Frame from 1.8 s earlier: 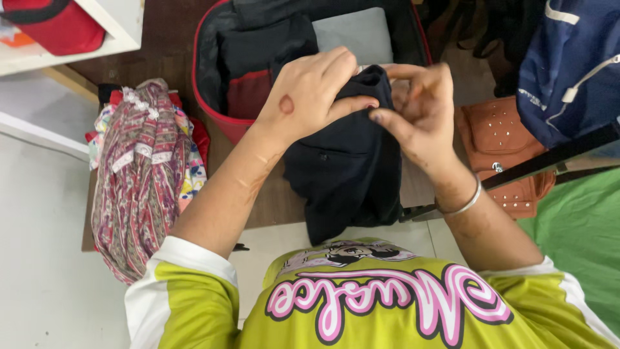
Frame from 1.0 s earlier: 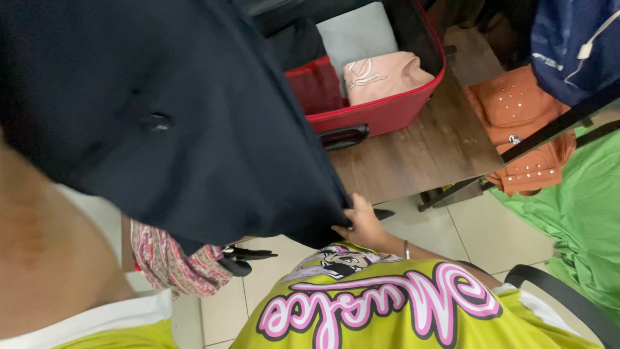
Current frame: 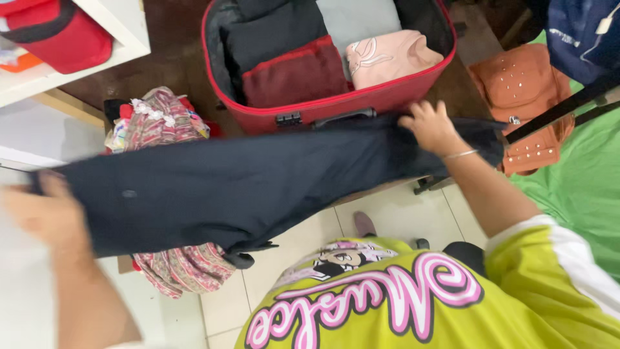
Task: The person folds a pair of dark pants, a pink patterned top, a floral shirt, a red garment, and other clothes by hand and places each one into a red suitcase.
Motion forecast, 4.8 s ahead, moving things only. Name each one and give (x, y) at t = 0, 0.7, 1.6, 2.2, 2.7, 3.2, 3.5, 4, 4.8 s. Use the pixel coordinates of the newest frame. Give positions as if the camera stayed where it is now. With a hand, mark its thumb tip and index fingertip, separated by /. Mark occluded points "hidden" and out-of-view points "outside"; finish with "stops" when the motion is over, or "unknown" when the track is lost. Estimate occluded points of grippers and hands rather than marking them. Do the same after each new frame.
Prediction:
dark navy pants: (257, 184) (291, 197) (283, 196) (274, 198) (369, 175) (306, 183) (309, 190) (305, 191) (320, 181)
left hand: (88, 182)/(42, 185) (249, 215)/(219, 199) (291, 238)/(292, 223) (283, 210)/(262, 185) (354, 199)/(334, 170) (226, 197)/(265, 184) (257, 203)/(257, 199) (258, 200)/(233, 182) (314, 217)/(312, 207)
right hand: (421, 130)/(406, 121) (462, 187)/(470, 155) (486, 173)/(481, 162) (452, 148)/(469, 128) (519, 167)/(523, 149) (317, 240)/(295, 188) (357, 209)/(352, 173) (377, 177)/(395, 162) (316, 217)/(302, 183)

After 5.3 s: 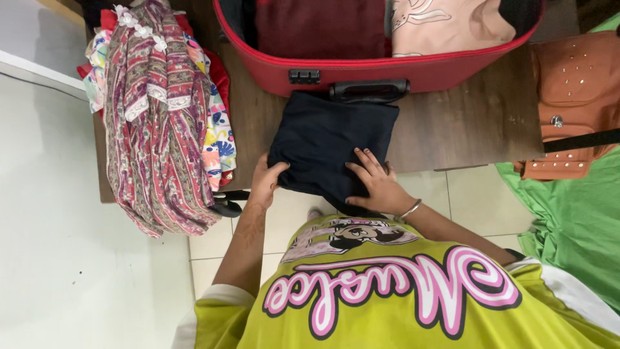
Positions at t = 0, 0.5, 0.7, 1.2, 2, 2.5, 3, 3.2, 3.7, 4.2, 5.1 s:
dark navy pants: (331, 145) (333, 146) (337, 149) (335, 153) outside outside outside outside outside (398, 10) outside
left hand: (285, 164)/(279, 151) (321, 199)/(317, 175) (330, 193)/(323, 185) (302, 163)/(279, 156) (360, 13)/(361, 3) (368, 30)/outside (367, 68)/(389, 27) (357, 55)/(364, 23) (400, 29)/outside (392, 47)/outside (217, 114)/(211, 101)
right hand: (348, 204)/(348, 166) (362, 209)/(354, 187) (353, 180)/(353, 151) (361, 168)/(379, 153) outside (453, 16)/outside (451, 69)/(454, 39) (467, 55)/(468, 36) outside (395, 22)/outside (393, 91)/(382, 65)

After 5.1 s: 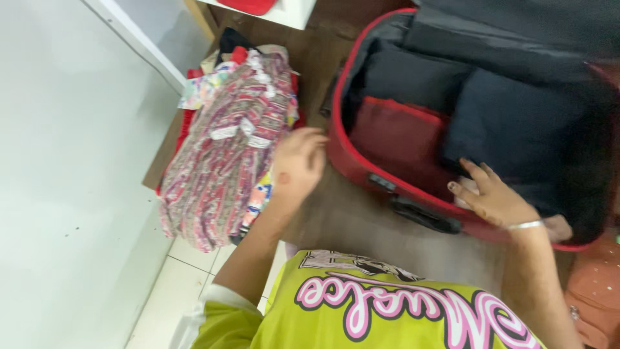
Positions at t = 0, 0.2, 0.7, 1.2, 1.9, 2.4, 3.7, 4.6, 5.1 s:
pink patterned top: (225, 155) (230, 150) (235, 152) (263, 183) (353, 214) (488, 268) (428, 256) (445, 256) (467, 268)
left hand: (319, 152)/(321, 141) (251, 138)/(231, 119) (228, 124)/(219, 108) (237, 137)/(249, 144) (316, 166)/(334, 144) (379, 179)/(394, 167) (424, 220)/(429, 211) (423, 208)/(420, 211) (481, 245)/(487, 240)
right hand: (453, 196)/(451, 172) (374, 186)/(377, 171) (272, 125)/(285, 116) (322, 174)/(317, 157) (493, 246)/(497, 241) outside (419, 269)/(427, 263) (519, 240)/(521, 237) (485, 255)/(485, 238)

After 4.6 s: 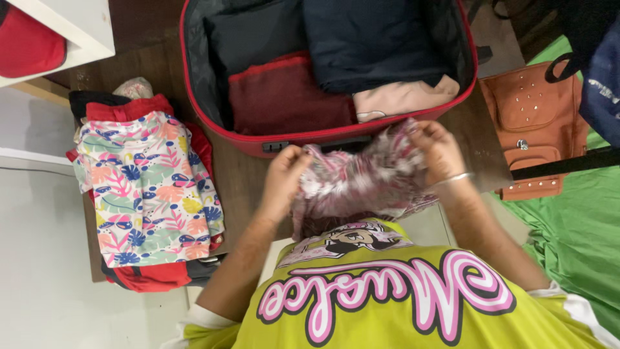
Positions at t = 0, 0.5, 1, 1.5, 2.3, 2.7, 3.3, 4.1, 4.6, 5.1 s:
pink patterned top: (360, 184) (373, 188) (394, 188) (410, 186) (314, 84) (305, 61) (333, 117) (321, 115) (309, 117) (350, 97)
left hand: (310, 157)/(311, 160) (360, 167)/(363, 158) (407, 162)/(420, 130) (449, 137)/(482, 110) (238, 21)/outside outside (333, 69)/(340, 39) (267, 71)/(272, 49) (242, 53)/(243, 29) (123, 47)/(109, 26)
right hand: (408, 135)/(411, 130) (377, 169)/(371, 154) (423, 164)/(431, 157) (410, 189)/(412, 160) (387, 183)/(398, 158) (451, 150)/(446, 139) (400, 167)/(394, 162) (430, 139)/(430, 137) (395, 164)/(398, 153) unknown

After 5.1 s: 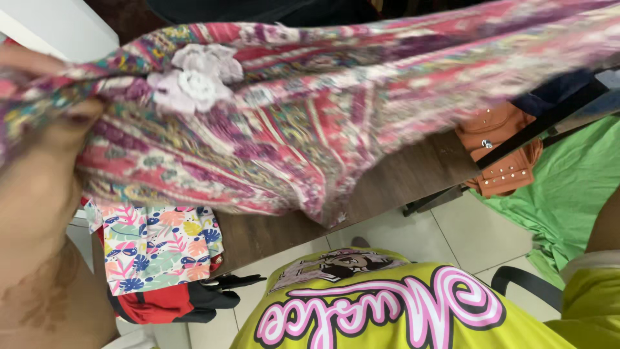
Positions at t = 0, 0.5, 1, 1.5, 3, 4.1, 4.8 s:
pink patterned top: (291, 126) (392, 271) (233, 170) (264, 109) (312, 195) (284, 212) (293, 225)
left hand: (91, 109)/(79, 95) (201, 344)/(217, 324) (185, 139)/(164, 107) (108, 36)/(97, 12) (211, 221)/(195, 209) (258, 228)/(255, 216) (247, 230)/(251, 225)

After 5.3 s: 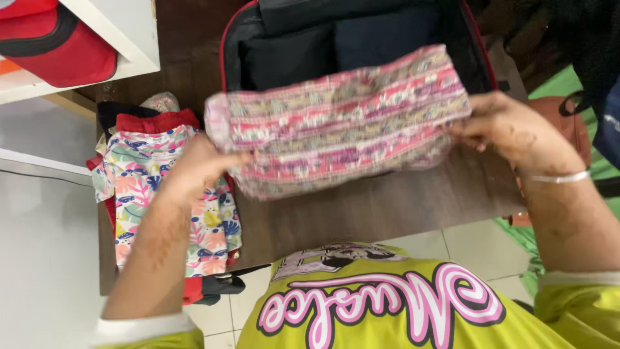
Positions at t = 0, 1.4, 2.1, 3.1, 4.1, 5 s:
pink patterned top: (339, 124) (321, 51) (330, 53) (313, 50) (278, 48) (278, 48)
white floral shirt: (170, 199) (170, 199) (170, 199) (170, 199) (161, 186) (231, 228)
left hand: (252, 159)/(245, 153) (257, 86)/(244, 63) (325, 106)/(309, 61) (305, 118)/(293, 95) (215, 235)/(187, 210) (208, 213)/(219, 190)
right hand: (451, 130)/(439, 126) (379, 55)/(370, 34) (339, 86)/(349, 37) (331, 75)/(341, 26) (200, 125)/(186, 104) (322, 210)/(317, 184)

